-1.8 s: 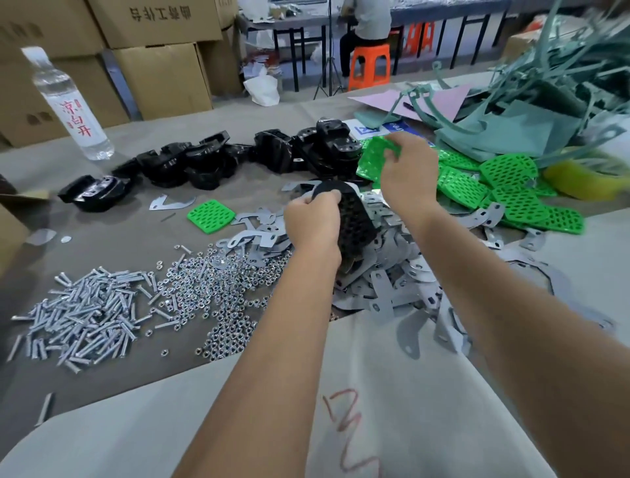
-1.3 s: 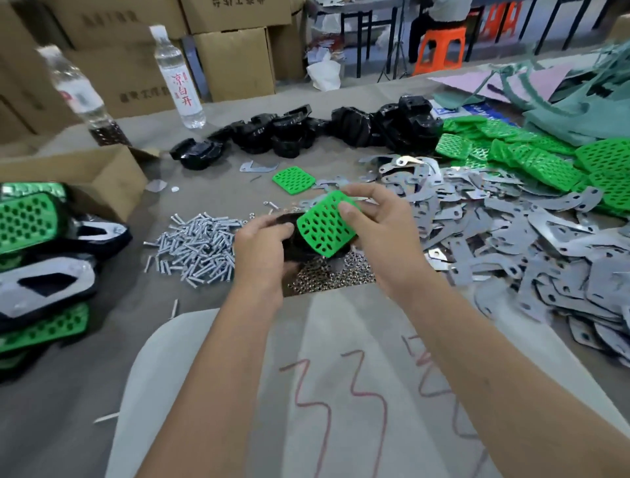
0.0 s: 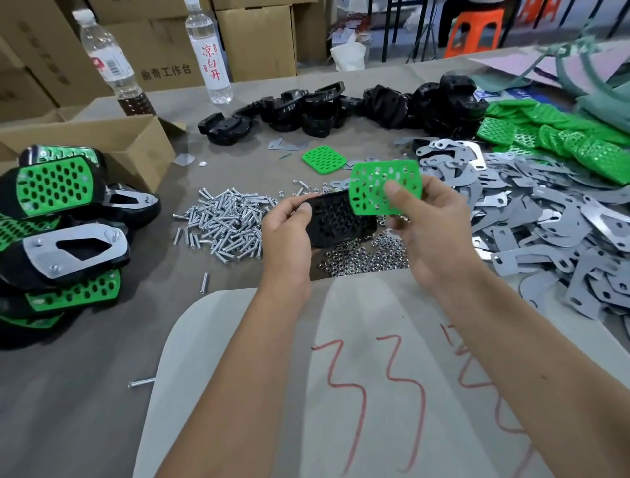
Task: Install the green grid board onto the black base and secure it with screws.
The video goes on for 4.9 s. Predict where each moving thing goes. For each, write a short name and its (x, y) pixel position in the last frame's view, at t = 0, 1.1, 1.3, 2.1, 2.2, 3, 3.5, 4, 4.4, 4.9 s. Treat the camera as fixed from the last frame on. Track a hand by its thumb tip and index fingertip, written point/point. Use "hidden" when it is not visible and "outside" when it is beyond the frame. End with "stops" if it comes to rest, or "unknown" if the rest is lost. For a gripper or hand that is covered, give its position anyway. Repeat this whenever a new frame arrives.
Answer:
black plastic base: (335, 219) (323, 224) (325, 224) (319, 217) (320, 217) (314, 213) (306, 206) (304, 189) (245, 184) (188, 200)
green grid board: (385, 187) (355, 218) (357, 219) (358, 217) (361, 216) (353, 213) (345, 206) (347, 191) (283, 186) (230, 199)
left hand: (308, 212)/(325, 202) (310, 208)/(330, 203) (313, 215)/(332, 200) (342, 220)/(336, 198) (345, 219)/(337, 202) (334, 212)/(337, 204) (326, 199)/(328, 197) (333, 187)/(333, 188) (269, 178)/(280, 177) (237, 186)/(205, 190)
right hand: (384, 187)/(392, 186) (350, 221)/(362, 196) (352, 220)/(366, 197) (360, 216)/(364, 201) (364, 215)/(368, 201) (371, 204)/(355, 201) (363, 219)/(351, 198) (373, 195)/(351, 192) (315, 179)/(294, 188) (278, 212)/(276, 204)

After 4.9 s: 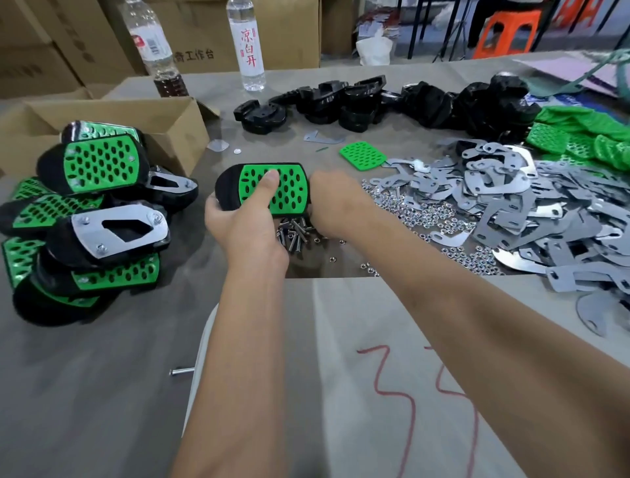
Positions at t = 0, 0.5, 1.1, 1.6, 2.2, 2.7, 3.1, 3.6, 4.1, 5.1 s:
black plastic base: (232, 187) (280, 186) (374, 203) (374, 198) (382, 193) (407, 179) (381, 200) (387, 202) (400, 189) (425, 180)
green grid board: (274, 189) (317, 198) (388, 240) (394, 236) (396, 234) (412, 221) (395, 226) (404, 228) (415, 228) (416, 226)
silver screw: hidden (357, 200) (397, 209) (392, 209) (395, 202) hidden hidden hidden hidden hidden
silver screw: hidden hidden hidden hidden hidden hidden (334, 235) (403, 200) (407, 194) hidden
left hand: (282, 177)/(249, 179) (318, 186)/(301, 184) (392, 229)/(386, 205) (393, 218)/(387, 199) (399, 213)/(392, 185) (356, 179)/(356, 183) (324, 236)/(325, 235) (391, 203)/(372, 203) (416, 215)/(390, 193) (419, 218)/(407, 177)
right hand: (316, 207)/(313, 198) (358, 211)/(362, 204) (410, 204)/(405, 203) (407, 201)/(408, 207) (405, 203)/(407, 212) (422, 186)/(423, 191) (410, 194)/(417, 187) (410, 194)/(412, 191) (416, 200)/(419, 193) (425, 176)/(445, 195)

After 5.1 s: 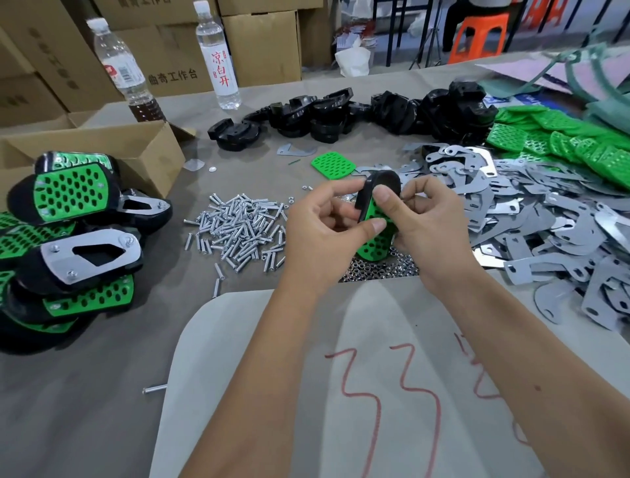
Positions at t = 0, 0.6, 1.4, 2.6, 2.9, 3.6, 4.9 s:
black plastic base: (380, 187) (250, 170) (301, 172) (315, 178) (310, 193) (313, 177) (327, 199)
green grid board: (376, 232) (268, 196) (319, 203) (335, 210) (330, 216) (338, 204) (331, 214)
silver screw: hidden (240, 187) (297, 186) (318, 192) (309, 203) (311, 190) hidden
silver screw: hidden (267, 173) (322, 178) (336, 185) (331, 195) (338, 179) hidden
silver screw: hidden hidden (336, 220) (349, 224) (347, 220) hidden hidden
left hand: (379, 224)/(365, 186) (257, 196)/(247, 196) (316, 205)/(294, 187) (333, 208)/(312, 190) (327, 214)/(310, 205) (331, 206)/(311, 195) (345, 188)/(346, 195)
right hand: (377, 184)/(402, 200) (294, 255)/(288, 239) (348, 217)/(342, 219) (353, 219)/(357, 230) (353, 215)/(357, 225) (348, 212)/(372, 207) (360, 233)/(360, 201)

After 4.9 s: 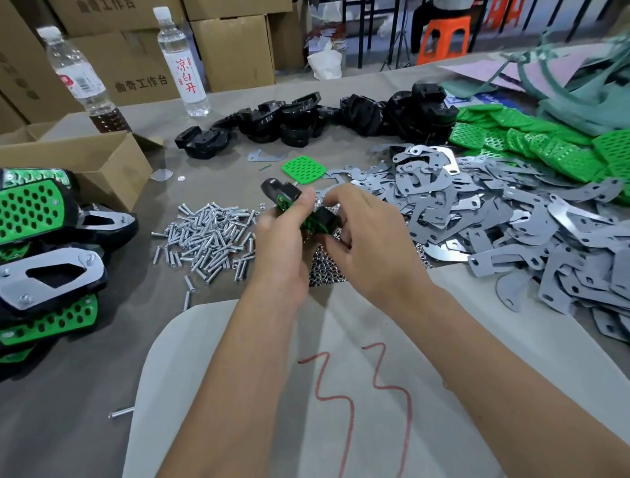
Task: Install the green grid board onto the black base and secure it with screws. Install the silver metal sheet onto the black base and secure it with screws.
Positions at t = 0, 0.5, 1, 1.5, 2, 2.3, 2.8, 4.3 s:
black plastic base: (295, 204) (353, 219) (408, 213) (450, 218) (474, 220) (463, 225) (455, 222) (321, 217)
silver screw: hidden (358, 196) (415, 187) (466, 194) (490, 199) (477, 201) (469, 200) (339, 205)
silver screw: hidden (329, 202) (383, 199) (429, 200) (454, 201) (442, 205) (435, 203) (313, 205)
silver screw: hidden (367, 235) (415, 244) (455, 253) (481, 252) (470, 254) (463, 253) (332, 260)
curved silver metal sheet: hidden hidden hidden hidden hidden (604, 195) (552, 175) (334, 220)
left hand: (312, 192)/(315, 200) (353, 220)/(362, 210) (423, 210)/(430, 198) (466, 221)/(458, 209) (491, 222)/(482, 199) (478, 227)/(468, 207) (469, 225)/(458, 206) (330, 224)/(316, 212)
right hand: (330, 236)/(327, 205) (448, 228)/(457, 222) (494, 249)/(501, 238) (544, 228)/(563, 220) (501, 247)/(537, 219) (518, 218)/(563, 224) (568, 172)/(564, 182) (333, 217)/(352, 224)

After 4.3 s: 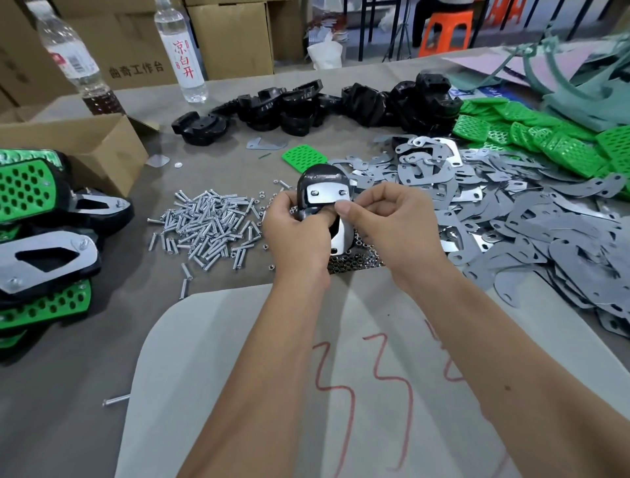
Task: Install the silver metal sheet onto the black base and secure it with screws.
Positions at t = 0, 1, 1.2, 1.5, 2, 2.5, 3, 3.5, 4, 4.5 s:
black plastic base: (323, 205) (341, 204) (342, 205) (344, 205) (349, 204) (344, 202) (341, 199) (369, 196) (354, 208) (359, 206)
silver screw: (342, 193) (361, 182) (361, 182) (362, 184) (367, 180) (364, 188) (360, 185) (387, 182) (368, 192) (372, 186)
silver screw: (315, 193) (335, 182) (336, 183) (334, 187) (340, 183) (332, 189) (326, 185) (353, 185) (335, 198) (339, 195)
silver screw: (334, 250) (354, 237) (355, 237) (356, 240) (362, 239) (344, 242) (342, 242) (372, 238) (358, 250) (366, 247)
curved silver metal sheet: (337, 209) (357, 202) (357, 203) (359, 203) (363, 201) (357, 206) (354, 203) (383, 200) (366, 211) (372, 206)
left hand: (332, 214)/(318, 201) (336, 214)/(346, 189) (343, 218)/(349, 190) (348, 221)/(348, 194) (354, 217)/(353, 190) (344, 202)/(340, 186) (343, 193)/(337, 186) (374, 186)/(363, 178) (360, 189)/(351, 186) (360, 187)/(353, 184)
right hand: (336, 205)/(355, 213) (357, 198)/(364, 223) (360, 196)/(366, 221) (361, 197)/(367, 220) (367, 192)/(369, 220) (357, 204)/(354, 182) (353, 198)/(353, 186) (383, 193)/(379, 185) (361, 209)/(366, 197) (368, 198)/(364, 192)

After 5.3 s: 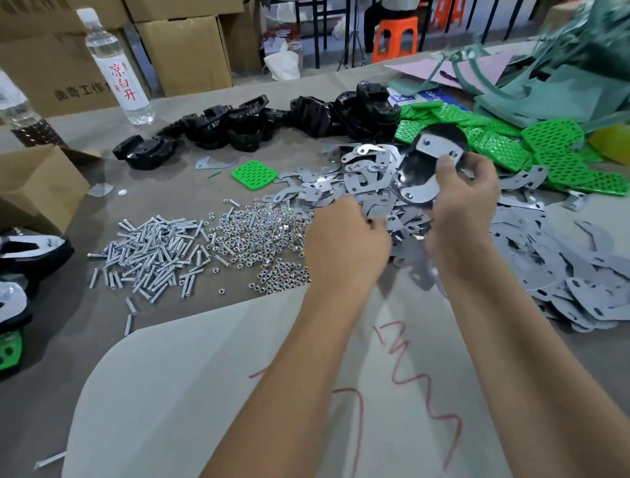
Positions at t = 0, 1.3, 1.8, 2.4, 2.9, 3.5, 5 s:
black plastic base: (428, 166) (311, 217) (311, 220) (308, 217) (290, 223) (248, 225) (272, 244)
silver screw: (453, 154) (324, 197) (322, 200) (318, 195) (302, 205) (256, 202) hidden
silver screw: (426, 143) (296, 202) (296, 206) (291, 201) (272, 215) (229, 212) (263, 222)
silver screw: (407, 193) (315, 254) (314, 258) (318, 253) (305, 263) (265, 258) (279, 274)
curved silver metal sheet: (438, 166) (328, 225) (327, 226) (325, 224) (309, 230) (269, 226) (289, 245)
curved silver metal sheet: hidden (296, 219) (295, 223) (294, 219) (278, 233) (241, 231) (266, 244)
left hand: (381, 212)/(363, 224) (291, 229)/(291, 231) (292, 231)/(290, 233) (295, 224)/(279, 216) (290, 218)/(285, 210) (252, 209)/(236, 214) (283, 228)/(271, 227)
right hand: (443, 154)/(448, 157) (321, 206)/(321, 201) (316, 208)/(320, 204) (313, 203)/(314, 202) (297, 216)/(298, 206) (297, 258)/(300, 238) (292, 224)/(287, 218)

